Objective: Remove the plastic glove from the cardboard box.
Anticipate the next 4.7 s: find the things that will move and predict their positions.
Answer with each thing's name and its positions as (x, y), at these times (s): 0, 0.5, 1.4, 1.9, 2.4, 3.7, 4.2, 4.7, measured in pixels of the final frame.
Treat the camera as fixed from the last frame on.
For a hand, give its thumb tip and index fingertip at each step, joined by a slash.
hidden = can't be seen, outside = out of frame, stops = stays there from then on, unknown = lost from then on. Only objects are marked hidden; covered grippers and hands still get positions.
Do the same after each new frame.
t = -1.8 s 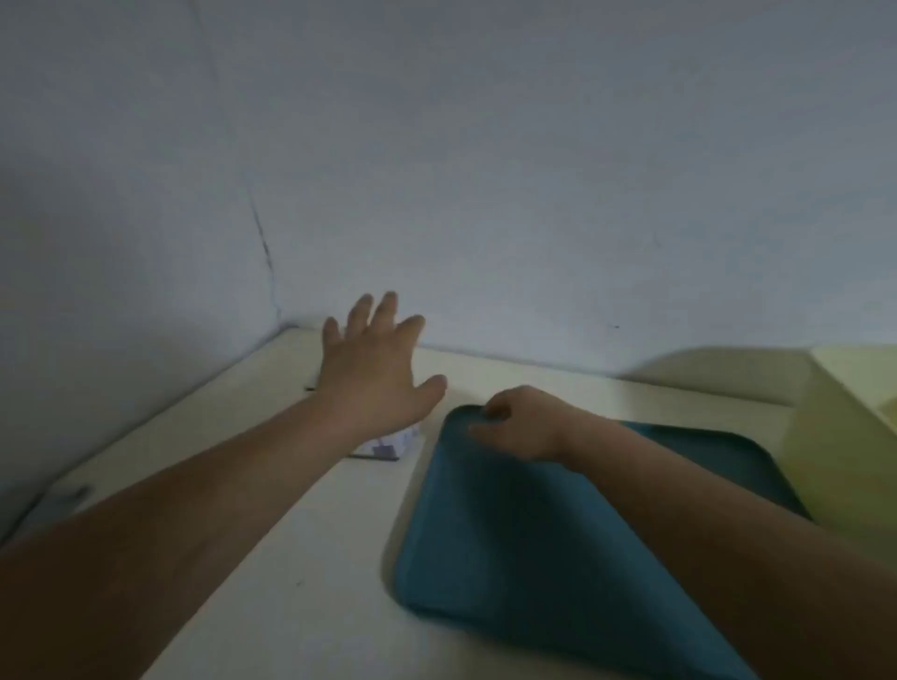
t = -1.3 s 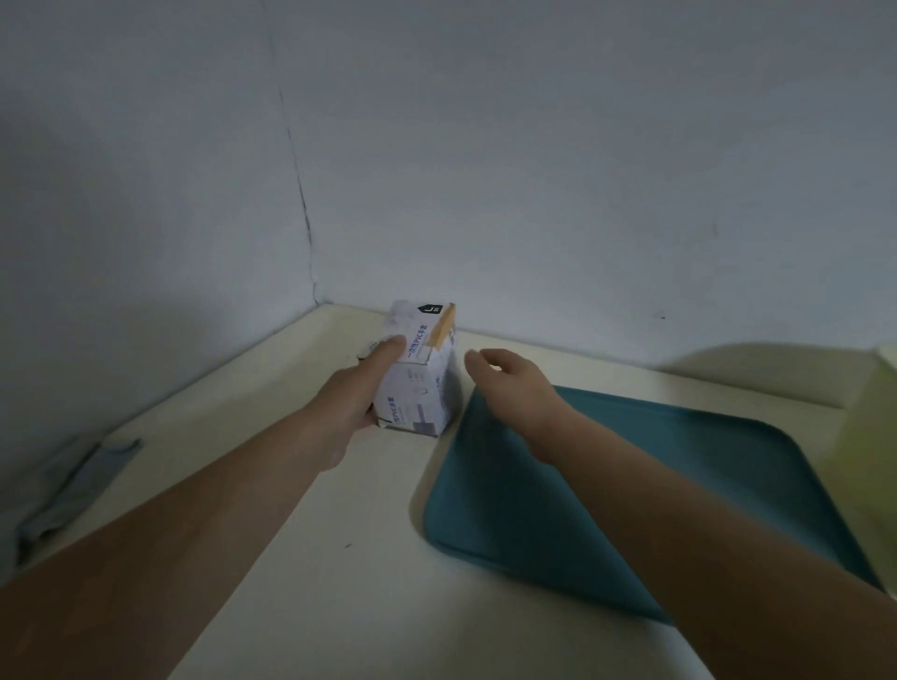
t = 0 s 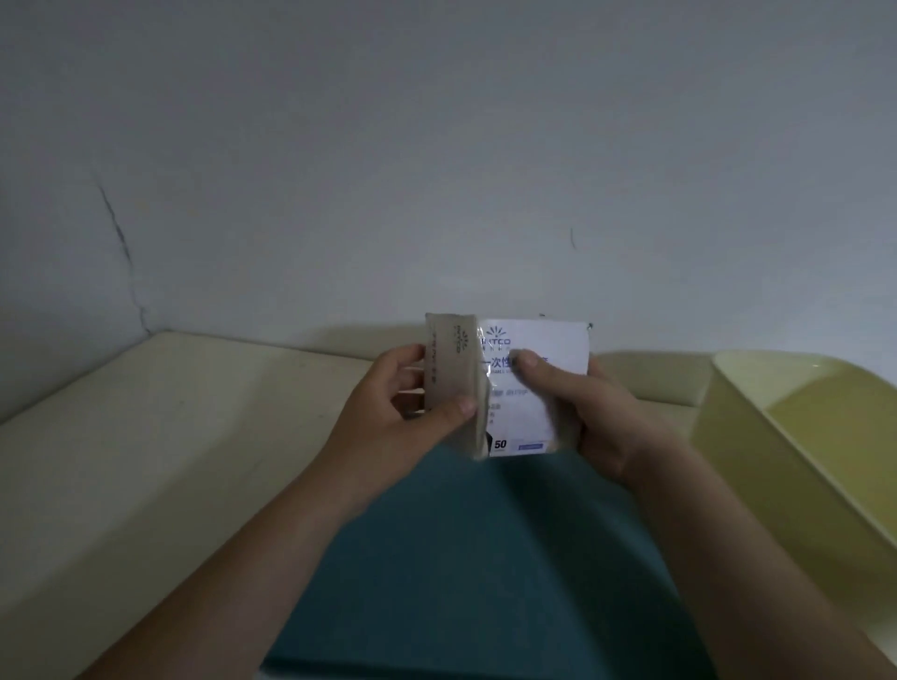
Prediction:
white cardboard glove box: (507, 384) (510, 378) (482, 373) (527, 375) (511, 380) (579, 364) (601, 373) (619, 400)
bunch of clear plastic gloves: hidden hidden hidden (478, 395) (438, 402) (402, 646) outside outside
left hand: (468, 400)/(437, 350) (428, 401)/(445, 415) (464, 382)/(457, 347) (418, 373)/(416, 388) (474, 392)/(462, 394) (434, 487)/(406, 370) (550, 372)/(551, 361) (558, 404)/(581, 436)
right hand: (519, 358)/(505, 352) (554, 343)/(521, 372) (507, 382)/(487, 368) (570, 366)/(527, 364) (555, 375)/(508, 369) (622, 354)/(607, 326) (651, 368)/(608, 334) (676, 394)/(607, 361)

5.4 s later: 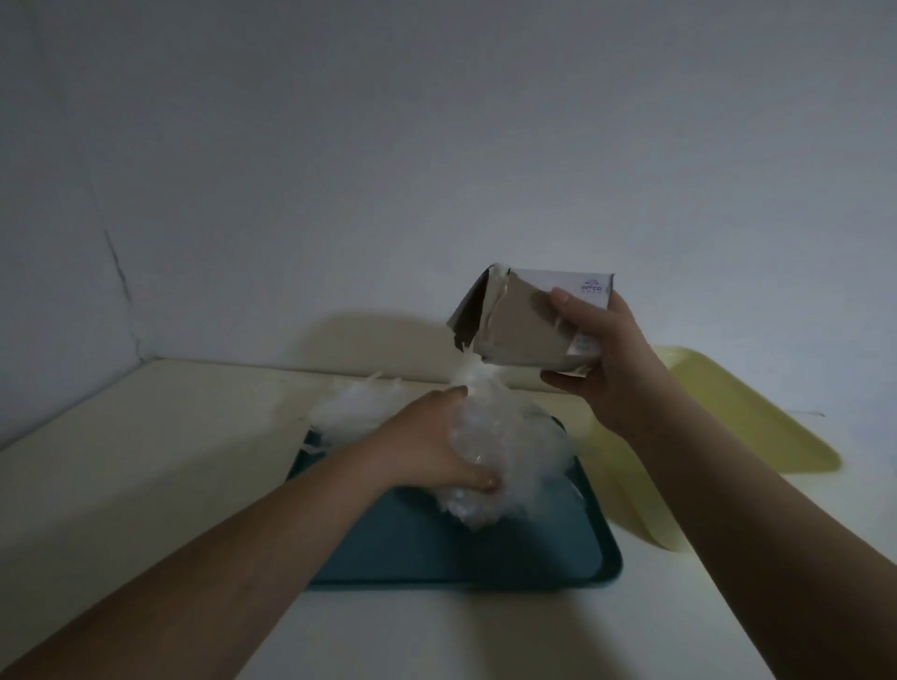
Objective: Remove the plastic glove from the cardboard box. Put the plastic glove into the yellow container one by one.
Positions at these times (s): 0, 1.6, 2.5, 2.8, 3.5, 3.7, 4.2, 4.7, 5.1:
white cardboard glove box: (535, 317) (478, 351) (519, 310) (482, 286) (468, 313) (421, 303) (210, 408) (210, 416) (210, 416)
bunch of clear plastic gloves: (498, 449) (486, 451) (440, 483) (427, 479) (427, 479) (427, 479) (427, 479) (427, 479) (440, 432)
left hand: (508, 490)/(491, 410) (458, 361)/(467, 369) (436, 479)/(426, 389) (434, 379)/(382, 294) (417, 289)/(425, 263) (392, 294)/(387, 257) (176, 385)/(166, 367) (286, 397)/(250, 319) (412, 499)/(421, 436)
right hand: (551, 301)/(560, 286) (496, 338)/(485, 321) (542, 289)/(529, 286) (528, 270)/(505, 276) (539, 294)/(509, 306) (514, 284)/(469, 326) (328, 356)/(363, 378) (395, 494)/(417, 447) (458, 453)/(459, 433)

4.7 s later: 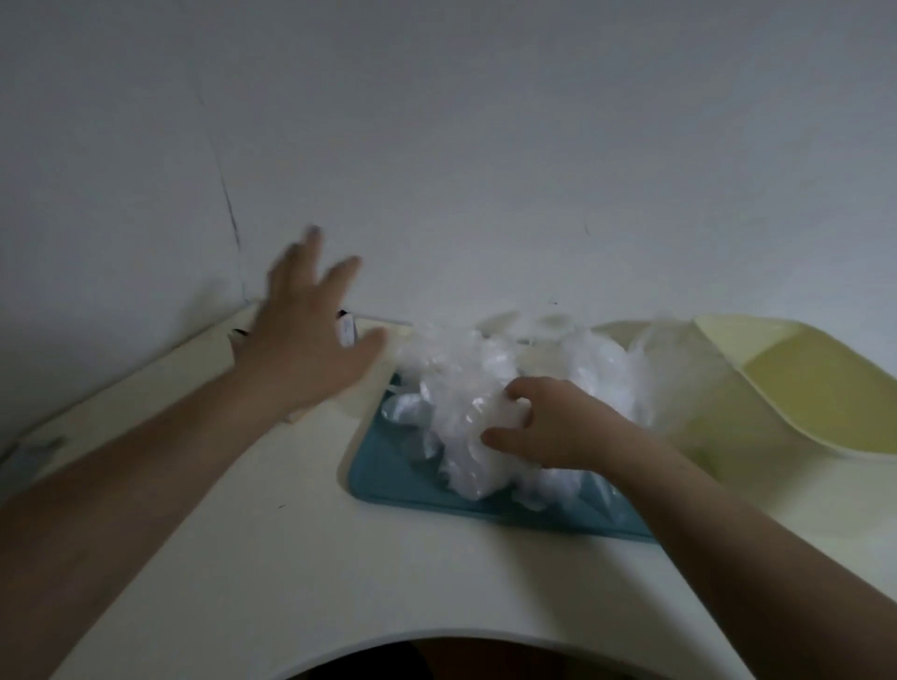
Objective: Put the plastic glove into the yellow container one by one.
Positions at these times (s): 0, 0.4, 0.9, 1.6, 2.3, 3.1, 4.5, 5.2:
bunch of clear plastic gloves: (512, 407) (524, 382) (534, 385) (472, 444) stops
clear plastic glove: hidden hidden hidden (592, 378) (580, 323) (688, 267) (660, 325) (660, 308)
left hand: (388, 334)/(358, 261) (492, 443)/(502, 386) (497, 384)/(491, 365) (570, 364)/(579, 370) (557, 266)/(548, 247) (643, 315)/(626, 289) (590, 235)/(580, 195) (618, 274)/(604, 254)
right hand: (481, 434)/(500, 396) (545, 402)/(546, 385) (527, 416)/(538, 402) (624, 392)/(603, 351) (625, 280)/(602, 280) (735, 224)/(717, 231) (688, 284)/(682, 295) (669, 269)/(672, 287)

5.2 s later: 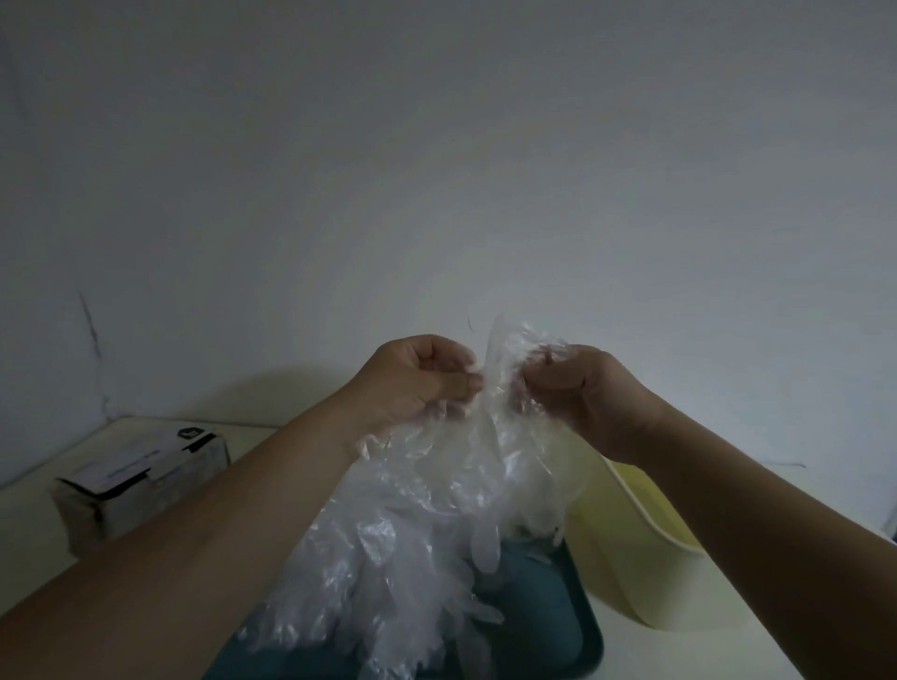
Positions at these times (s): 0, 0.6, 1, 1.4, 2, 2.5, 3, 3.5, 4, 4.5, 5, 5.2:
clear plastic glove: (521, 421) (531, 430) (537, 412) (592, 430) (607, 414) (705, 464) hidden hidden hidden hidden hidden hidden
clear plastic glove: hidden hidden hidden hidden (486, 386) (527, 359) (584, 406) (625, 409) (602, 413) (680, 469) hidden hidden
left hand: (481, 387)/(467, 368) (420, 358)/(421, 360) (478, 329)/(486, 384) (555, 392)/(552, 399) (494, 335)/(502, 334) (543, 312)/(550, 314) (623, 381)/(617, 383) (616, 394)/(606, 380) (573, 384)/(568, 376) (654, 433)/(653, 410) (613, 403)/(617, 397) (578, 412)/(581, 405)
right hand: (521, 385)/(528, 399) (544, 383)/(534, 390) (545, 357)/(529, 366) (599, 374)/(572, 368) (606, 371)/(604, 384) (665, 414)/(653, 422) (641, 383)/(639, 380) (635, 399)/(642, 407) (665, 414)/(654, 400) (687, 400)/(680, 396) (633, 485)/(617, 479) (584, 439)/(605, 449)

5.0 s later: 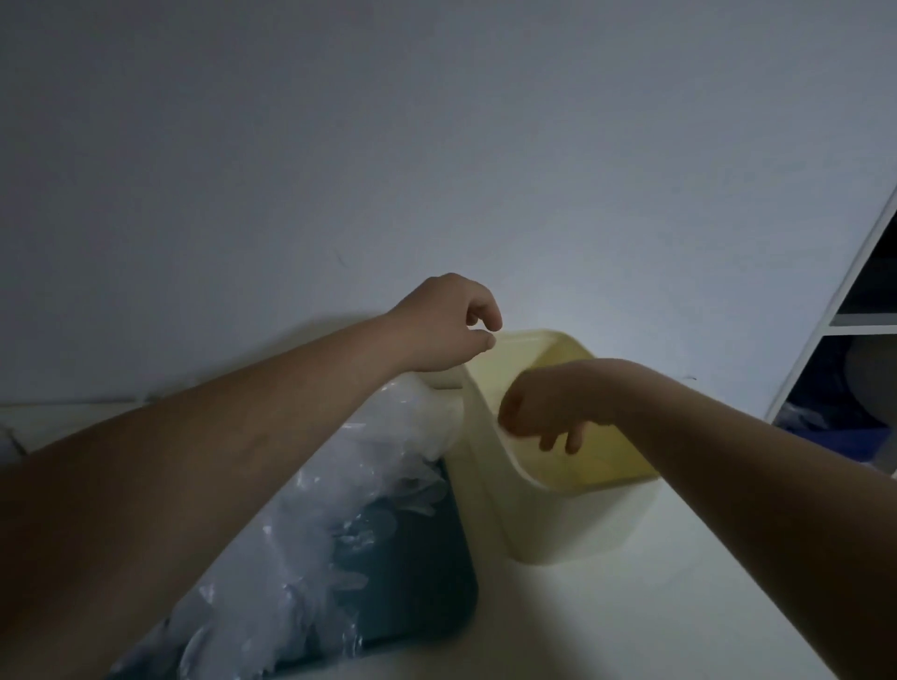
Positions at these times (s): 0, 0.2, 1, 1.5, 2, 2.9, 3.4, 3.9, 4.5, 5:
clear plastic glove: hidden hidden (340, 424) (243, 506) (239, 464) outside (292, 519) (314, 424) (326, 423) (260, 439)
left hand: (491, 336)/(497, 327) (445, 349)/(451, 340) (321, 421)/(326, 397) (261, 505)/(277, 473) (235, 409)/(234, 416) (270, 495)/(272, 468) (249, 431)/(228, 461) (221, 385)/(244, 385) (243, 472)/(244, 447) (176, 372)/(174, 384)
right hand: (517, 421)/(505, 415) (456, 379)/(484, 387) (336, 418)/(361, 414) (210, 514)/(270, 515) (278, 411)/(272, 432) (259, 488)/(310, 442) (283, 361)/(314, 338) (359, 394)/(333, 399) (429, 392)/(406, 385) (404, 492)/(380, 425)

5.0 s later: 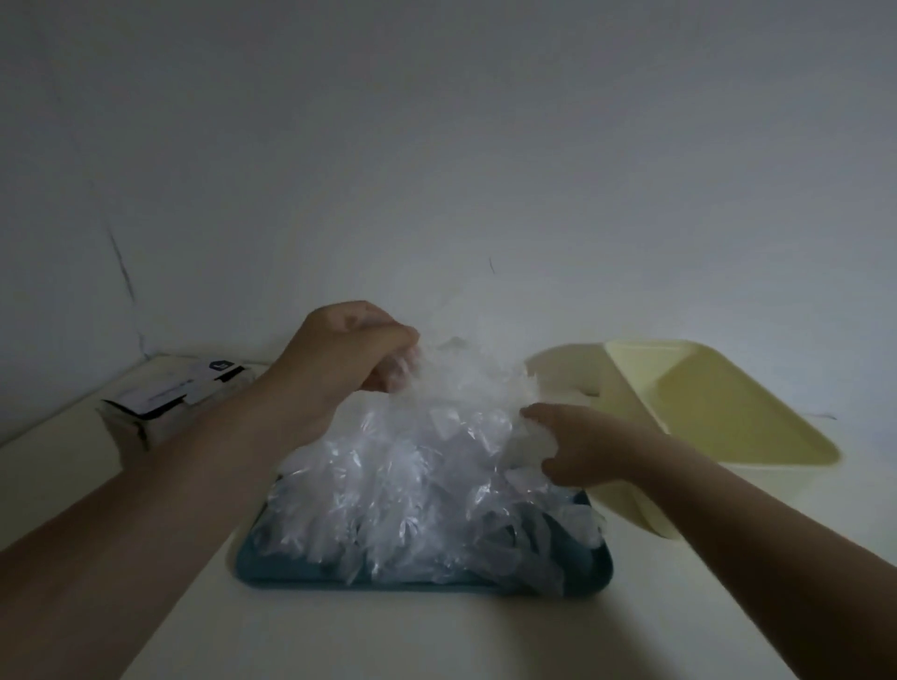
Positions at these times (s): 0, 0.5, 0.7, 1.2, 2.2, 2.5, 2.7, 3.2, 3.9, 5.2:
clear plastic glove: (462, 400) (483, 359) (492, 381) (561, 452) (634, 485) (601, 455) (584, 453) (548, 420) (548, 421) (610, 405)
left hand: (411, 340)/(407, 350) (479, 330)/(485, 298) (452, 331)/(454, 309) (521, 351)/(527, 347) (562, 559)/(543, 506) (505, 400)/(511, 412) (496, 352)/(504, 374) (454, 299)/(468, 328) (483, 340)/(462, 344) (579, 358)/(568, 349)
right hand: (551, 468)/(525, 411) (488, 344)/(488, 321) (536, 346)/(522, 382) (615, 322)/(603, 299) (619, 405)/(615, 428) (618, 368)/(618, 396) (597, 377)/(586, 401) (583, 357)/(578, 385) (605, 378)/(597, 388) (637, 313)/(612, 328)

